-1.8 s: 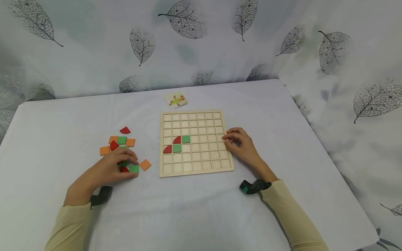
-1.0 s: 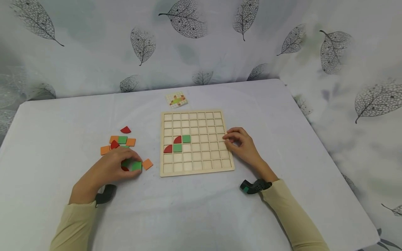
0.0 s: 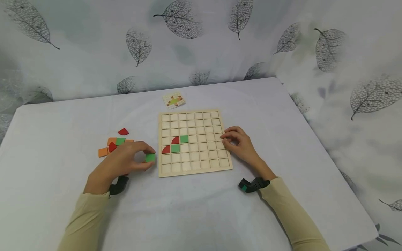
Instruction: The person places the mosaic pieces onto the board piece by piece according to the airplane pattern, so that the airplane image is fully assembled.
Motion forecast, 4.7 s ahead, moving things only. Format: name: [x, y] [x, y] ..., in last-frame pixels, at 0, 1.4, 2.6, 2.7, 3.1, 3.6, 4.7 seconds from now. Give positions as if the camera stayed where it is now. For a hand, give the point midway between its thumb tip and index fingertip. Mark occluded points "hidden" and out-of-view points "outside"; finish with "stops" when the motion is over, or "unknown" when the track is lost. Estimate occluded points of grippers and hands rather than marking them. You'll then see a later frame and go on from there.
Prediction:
green square tile: [150, 158] [173, 151] [184, 147] stops
left hand: [154, 160] [178, 153] [190, 149] [189, 149] [189, 149] [188, 151] [176, 152]

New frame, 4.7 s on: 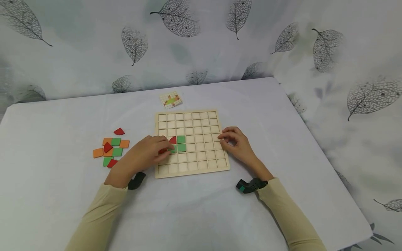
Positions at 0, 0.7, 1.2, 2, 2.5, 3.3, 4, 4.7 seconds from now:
left hand: [173, 152] [156, 151] [139, 152] [128, 156] [119, 152] [119, 155] [118, 155] [123, 156]

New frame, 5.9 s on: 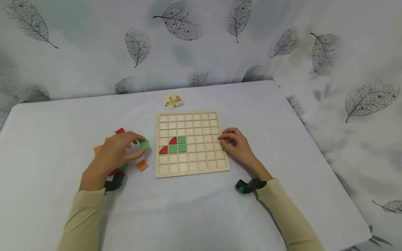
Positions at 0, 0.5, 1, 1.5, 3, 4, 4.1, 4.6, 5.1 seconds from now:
green square tile: [144, 145] [153, 145] [162, 144] [172, 143] [191, 139] stops
left hand: [145, 147] [155, 147] [164, 146] [174, 146] [195, 141] [194, 140] [193, 140] [190, 142] [179, 140]

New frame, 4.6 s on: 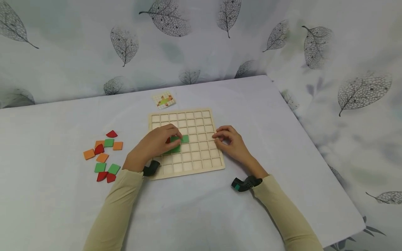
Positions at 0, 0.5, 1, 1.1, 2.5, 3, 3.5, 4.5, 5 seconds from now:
left hand: [183, 142] [172, 140] [163, 142] [161, 142] [123, 140] [115, 141] [112, 143] stops

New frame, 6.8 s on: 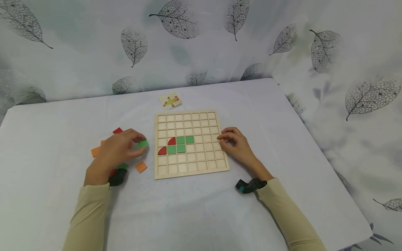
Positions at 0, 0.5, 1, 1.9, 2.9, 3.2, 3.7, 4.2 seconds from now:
green square tile: [143, 144] [151, 143] [161, 144] [177, 146] [190, 147] stops
left hand: [145, 145] [154, 144] [165, 146] [181, 147] [194, 148] stops

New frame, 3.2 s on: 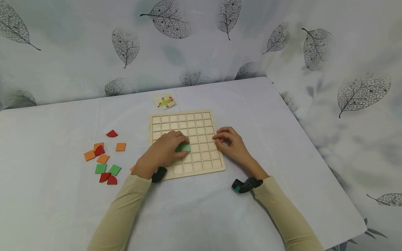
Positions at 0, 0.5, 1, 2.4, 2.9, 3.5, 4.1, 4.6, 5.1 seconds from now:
left hand: [190, 149] [190, 149] [187, 150] [156, 151] [141, 153] [125, 159] [118, 171] stops

